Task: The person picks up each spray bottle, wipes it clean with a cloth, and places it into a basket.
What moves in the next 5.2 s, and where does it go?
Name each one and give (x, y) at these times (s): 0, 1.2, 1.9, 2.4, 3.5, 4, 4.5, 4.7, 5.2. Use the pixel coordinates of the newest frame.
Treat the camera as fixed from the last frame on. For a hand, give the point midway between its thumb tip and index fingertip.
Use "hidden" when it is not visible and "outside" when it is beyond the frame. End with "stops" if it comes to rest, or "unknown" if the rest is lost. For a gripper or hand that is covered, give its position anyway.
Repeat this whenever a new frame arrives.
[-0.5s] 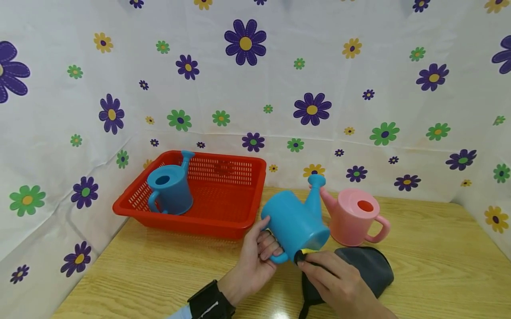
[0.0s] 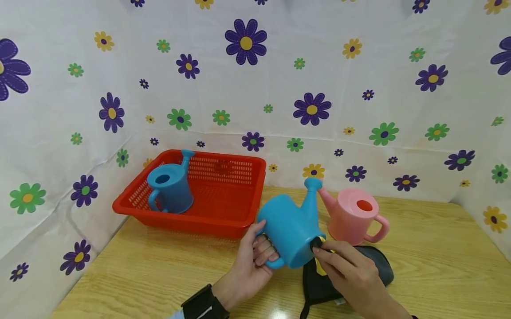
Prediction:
black and yellow cloth: (332, 280) (333, 280) (363, 268) (357, 269) (371, 267) (381, 268) (384, 267) (384, 267) (375, 269)
right hand: (305, 253) (309, 254) (293, 269) (285, 282) (297, 267) (310, 253) (311, 254) (309, 257) (294, 271)

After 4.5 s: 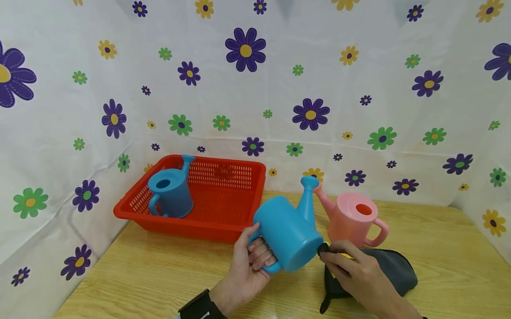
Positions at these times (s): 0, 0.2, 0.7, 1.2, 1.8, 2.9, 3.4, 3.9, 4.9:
blue plastic watering can: (287, 232) (287, 232) (289, 231) (295, 237) (300, 247) (298, 255) (293, 254) (301, 260) (297, 256)
black and yellow cloth: (383, 270) (383, 270) (374, 272) (367, 271) (336, 288) (371, 273) (346, 287) (348, 274) (363, 258)
right hand: (311, 257) (309, 260) (294, 275) (293, 289) (316, 256) (294, 283) (327, 248) (313, 239) (301, 289)

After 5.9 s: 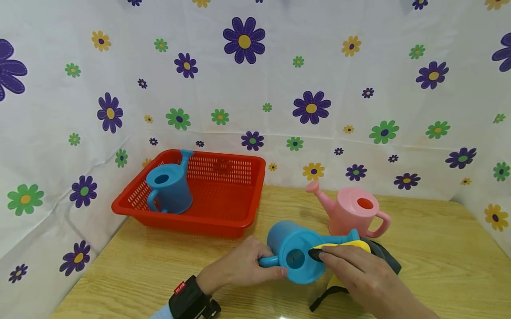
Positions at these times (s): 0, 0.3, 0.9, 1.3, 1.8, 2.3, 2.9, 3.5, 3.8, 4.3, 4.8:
blue plastic watering can: (296, 252) (291, 251) (306, 270) (315, 278) (314, 280) (307, 271) (304, 264) (309, 270) (314, 278) stops
black and yellow cloth: (363, 256) (369, 261) (380, 253) (373, 281) (367, 281) (382, 262) (379, 262) (349, 284) (371, 288) (370, 282) (368, 285)
left hand: (268, 268) (261, 269) (267, 285) (275, 291) (274, 293) (271, 288) (269, 284) (271, 289) (275, 297) (275, 304) (277, 300)
right hand: (313, 261) (353, 222) (356, 200) (299, 237) (293, 240) (294, 269) (300, 283) (302, 267) (305, 249) (310, 239) (310, 249)

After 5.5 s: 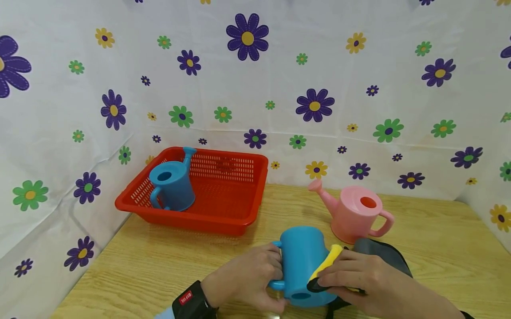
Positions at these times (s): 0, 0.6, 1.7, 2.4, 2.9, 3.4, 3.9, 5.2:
black and yellow cloth: (370, 255) (370, 253) (362, 275) (348, 284) (347, 283) (352, 265) (351, 264) (363, 263)
left hand: (269, 285) (267, 283) (279, 290) (268, 281) (268, 278) (270, 285) (269, 287) (264, 285)
right hand: (312, 286) (313, 288) (316, 237) (327, 256) (331, 264) (333, 257) (334, 255) (346, 277)

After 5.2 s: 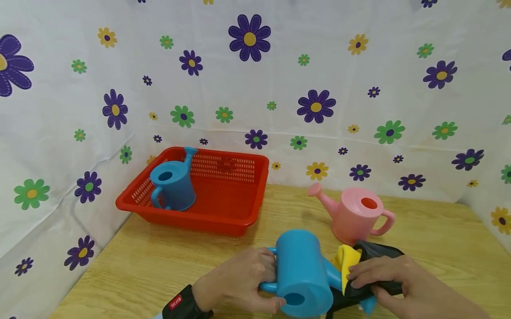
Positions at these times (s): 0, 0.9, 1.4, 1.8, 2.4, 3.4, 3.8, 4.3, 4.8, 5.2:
blue plastic watering can: (303, 272) (196, 177) (205, 190) stops
pink plastic watering can: (356, 215) (356, 215) (356, 215) (356, 215) (356, 215) (299, 233) (310, 254) (307, 253) (306, 255) (308, 250)
black and yellow cloth: (364, 264) (364, 271) (364, 272) (363, 271) (412, 281) (392, 261) (347, 270) (344, 281) (341, 282) (341, 285)
left hand: (265, 286) (183, 195) (195, 194) (194, 198) (343, 217) (272, 232) (278, 226) (271, 227) (274, 229) (275, 227)
right hand: (347, 278) (347, 285) (347, 285) (350, 284) (414, 251) (384, 230) (316, 236) (304, 237) (302, 234) (298, 244)

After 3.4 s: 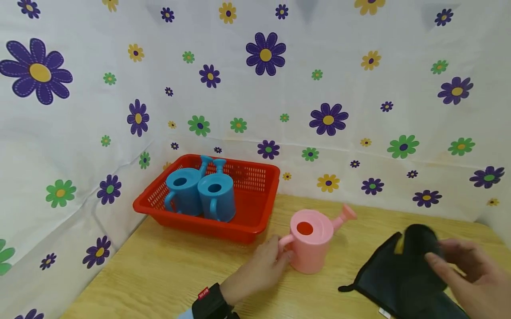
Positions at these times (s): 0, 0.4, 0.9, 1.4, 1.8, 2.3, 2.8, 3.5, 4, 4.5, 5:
pink plastic watering can: (310, 242) (320, 264) (318, 263) (317, 264) (319, 261) (320, 251) (319, 252) (320, 268) (320, 268) (318, 268) (316, 257)
black and yellow cloth: (406, 276) (358, 282) (355, 293) (353, 294) (352, 297) (377, 290) (377, 291) (351, 297) (352, 295) (351, 294) (335, 276)
right hand: (397, 244) (327, 247) (315, 246) (313, 243) (308, 253) (298, 300) (300, 308) (308, 279) (312, 279) (312, 273) (306, 289)

